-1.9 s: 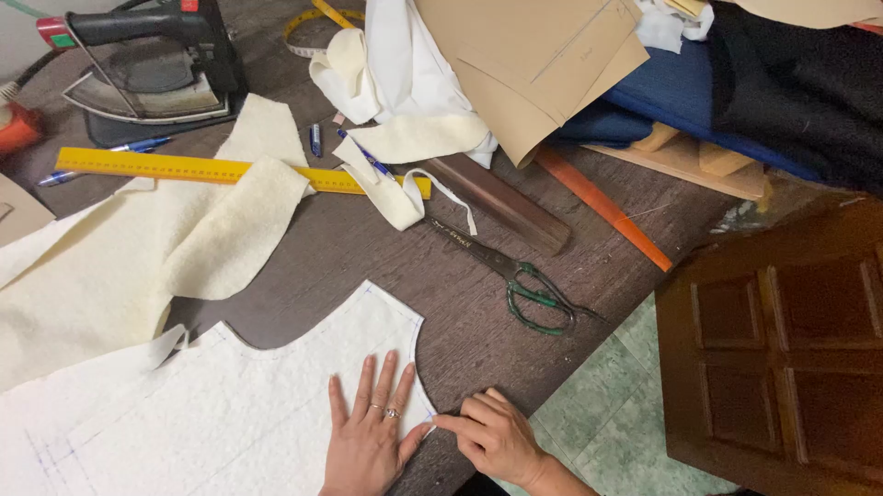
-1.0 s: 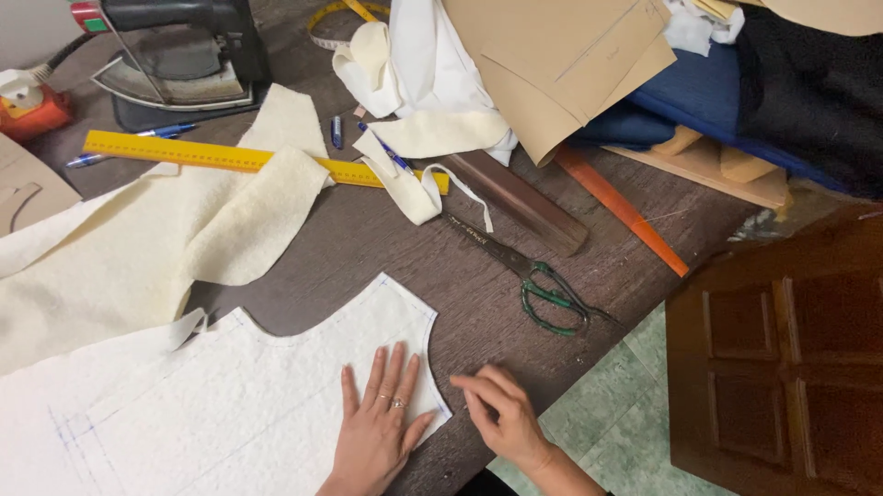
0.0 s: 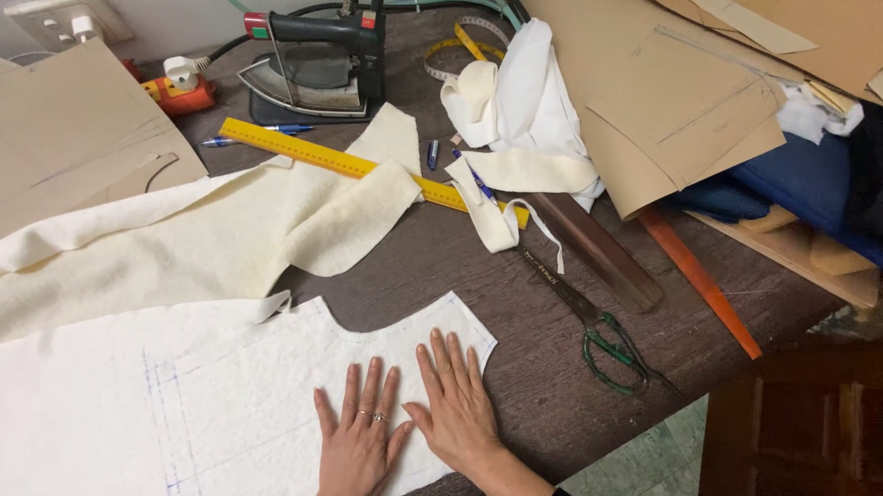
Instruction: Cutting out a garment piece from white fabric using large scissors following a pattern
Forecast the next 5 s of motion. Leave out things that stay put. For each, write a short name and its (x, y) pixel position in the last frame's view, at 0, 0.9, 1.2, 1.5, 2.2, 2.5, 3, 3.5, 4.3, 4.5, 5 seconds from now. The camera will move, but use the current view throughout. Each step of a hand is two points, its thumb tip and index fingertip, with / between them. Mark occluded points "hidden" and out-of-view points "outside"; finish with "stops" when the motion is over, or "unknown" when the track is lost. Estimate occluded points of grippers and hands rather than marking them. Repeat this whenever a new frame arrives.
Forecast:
large green-handled scissors: (589, 316) (589, 316) (589, 316) (589, 316) (589, 316) (589, 316) (589, 316) (589, 316) (586, 321) (579, 337) (557, 409)
left hand: (413, 422)/(396, 371) (375, 467)/(344, 412) (295, 492)/(256, 441) outside/(230, 453) outside/(234, 449) (287, 489)/(252, 435) (292, 479)/(263, 420) (290, 474)/(264, 417) (292, 467)/(266, 410) (286, 472)/(258, 415) (256, 480)/(234, 411)
right hand: (403, 404)/(420, 345) (397, 419)/(418, 353) (396, 420)/(412, 355) (393, 422)/(406, 356) (392, 420)/(405, 358) (392, 420)/(408, 356) (393, 419)/(411, 353) (418, 379)/(435, 322) (595, 363)/(599, 316) (576, 383)/(593, 330) (544, 443)/(568, 413)

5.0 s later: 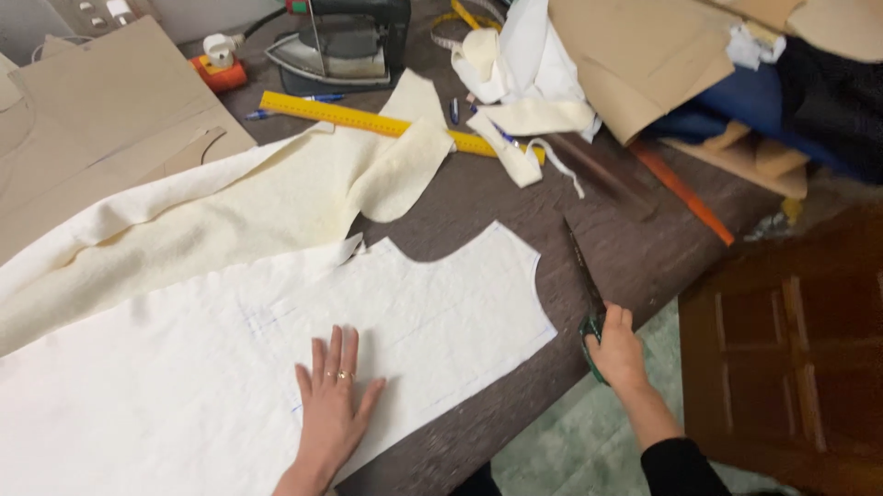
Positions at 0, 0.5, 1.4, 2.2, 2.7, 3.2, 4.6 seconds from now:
large green-handled scissors: (595, 306) (572, 340) (409, 491) (378, 472) (386, 478) outside (592, 347)
white fabric with blue pattern markings: (276, 361) (276, 361) (276, 361) (268, 360) (266, 362) (266, 362) (368, 322)
left hand: (382, 381)/(351, 328) (266, 430)/(243, 379) (247, 440)/(234, 388) outside/(305, 479) outside/(299, 490) outside/(325, 478) (537, 349)/(539, 337)
right hand: (590, 333)/(604, 306) (566, 369)/(584, 349) (393, 495)/outside (362, 482)/(376, 495) outside outside (564, 345)/(573, 351)

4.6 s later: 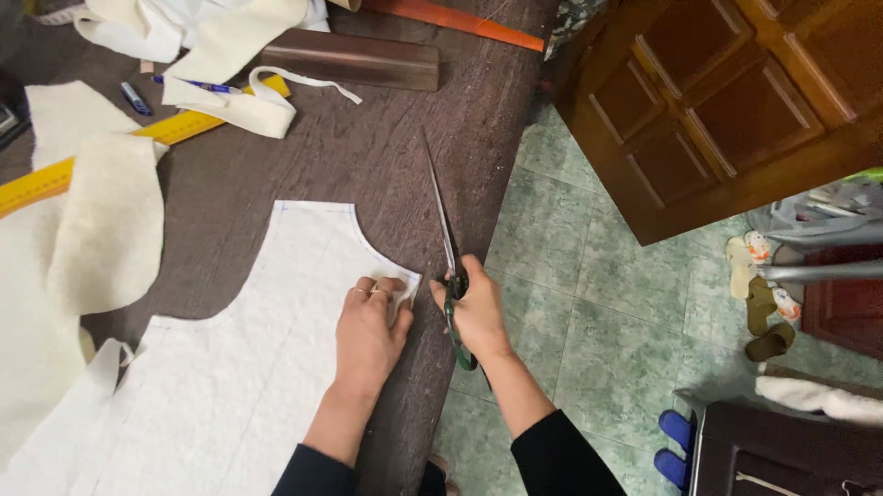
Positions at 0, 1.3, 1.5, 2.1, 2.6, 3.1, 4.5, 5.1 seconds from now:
large green-handled scissors: (454, 269) (448, 262) (448, 253) (391, 274) (383, 293) outside outside outside
white fabric with blue pattern markings: (207, 420) outside outside outside outside outside outside outside
left hand: (407, 308)/(402, 294) (305, 354)/(312, 326) (304, 382)/(308, 347) (327, 483)/(334, 420) outside outside outside outside
right hand: (432, 282)/(447, 280) (427, 276)/(449, 269) (418, 262)/(427, 259) (372, 296)/(379, 288) (362, 311)/(375, 307) outside outside outside

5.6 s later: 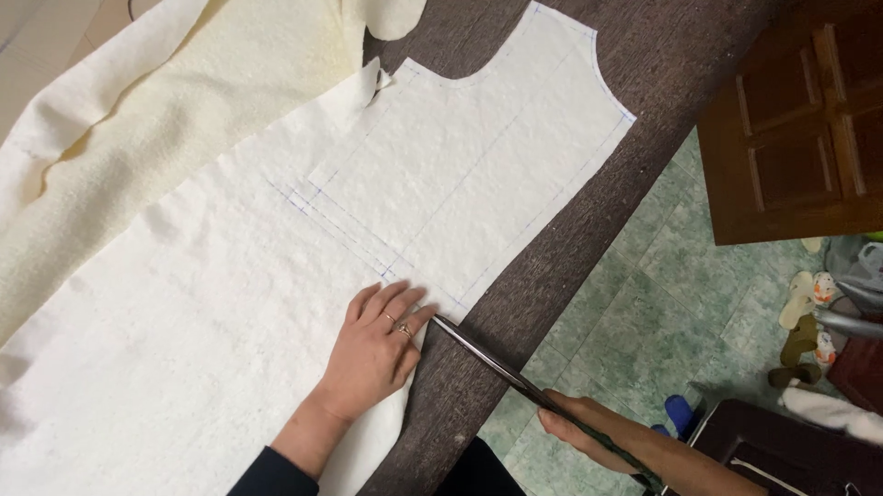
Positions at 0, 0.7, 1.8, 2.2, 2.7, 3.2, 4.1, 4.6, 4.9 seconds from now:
large green-handled scissors: (538, 395) (542, 400) (571, 417) (564, 413) stops
left hand: (412, 341)/(436, 308) (415, 337)/(435, 307) (456, 316)/(444, 320) (448, 310)/(452, 306) (448, 306)/(457, 303) (463, 312)/(473, 296) (416, 350)/(443, 311) (406, 355)/(451, 314) (444, 329)/(451, 315)
right hand: (542, 412)/(533, 413) (537, 417)/(548, 431) (586, 424)/(591, 454) (580, 420)/(586, 450) (571, 417)/(592, 443) (572, 419)/(592, 443) (571, 431)/(580, 446) (574, 416)/(596, 447) (574, 418)/(589, 446)

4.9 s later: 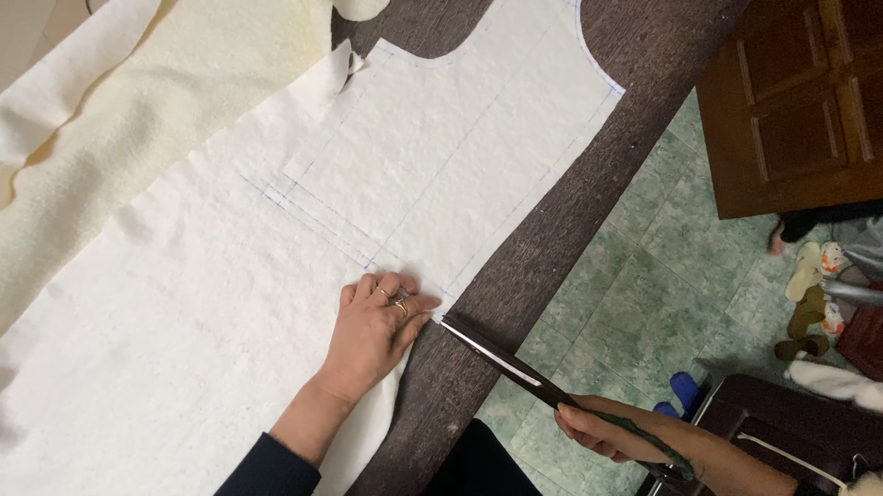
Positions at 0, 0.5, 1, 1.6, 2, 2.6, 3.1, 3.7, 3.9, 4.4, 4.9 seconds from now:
large green-handled scissors: (555, 397) (543, 391) (542, 393) (553, 403) (554, 403) (540, 389) (540, 389) (540, 392) (542, 396) (540, 400) (534, 391)
left hand: (429, 320)/(436, 305) (431, 314)/(434, 306) (431, 312)/(434, 306) (434, 309)/(422, 316) (441, 305)/(444, 312) (435, 306)/(444, 311) (435, 306)/(444, 313) (436, 308)/(444, 312) (431, 304)/(446, 311) (415, 327)/(443, 314) (405, 331)/(442, 313)
right hand: (566, 404)/(583, 431) (544, 412)/(553, 427) (544, 413)/(554, 427) (573, 421)/(559, 402) (557, 407)/(581, 438) (544, 407)/(549, 430) (541, 408)/(558, 427) (541, 409)/(561, 423) (547, 413)/(532, 470) (538, 415)/(546, 436) (531, 405)/(547, 424)

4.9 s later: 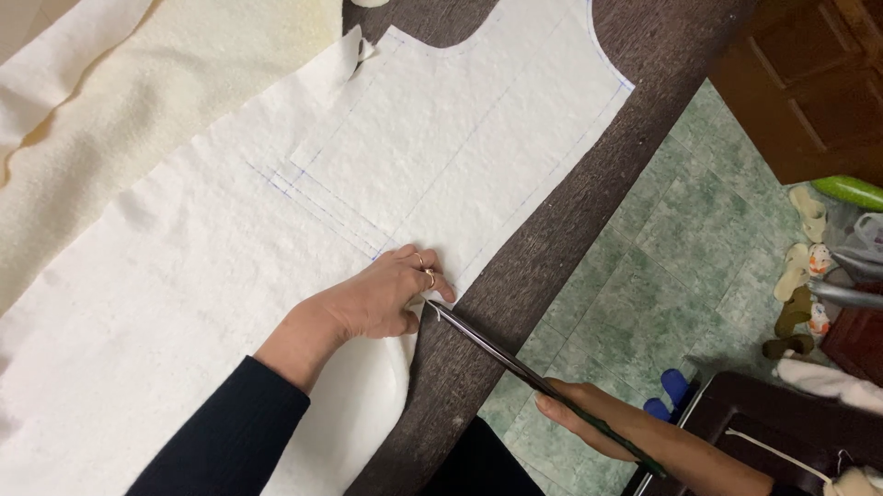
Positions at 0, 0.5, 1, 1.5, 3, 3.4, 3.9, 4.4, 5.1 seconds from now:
large green-handled scissors: (539, 384) (541, 385) (545, 388) (539, 389) (532, 377) (556, 396) (560, 351) (547, 275) (499, 211)
left hand: (412, 323)/(448, 305) (418, 330)/(450, 306) (424, 321)/(424, 317) (437, 321)/(428, 319) (436, 320)/(430, 318) (427, 344)/(418, 339) (423, 340)/(415, 321) (417, 345)/(411, 331) (413, 321)/(402, 320)
right hand: (537, 398)/(552, 417) (548, 398)/(529, 384) (543, 401)/(557, 423) (538, 406)/(549, 425) (523, 433)/(530, 443) (619, 460)/(563, 399) (566, 381)/(550, 365) (555, 266)/(567, 289) (495, 238)/(510, 235)

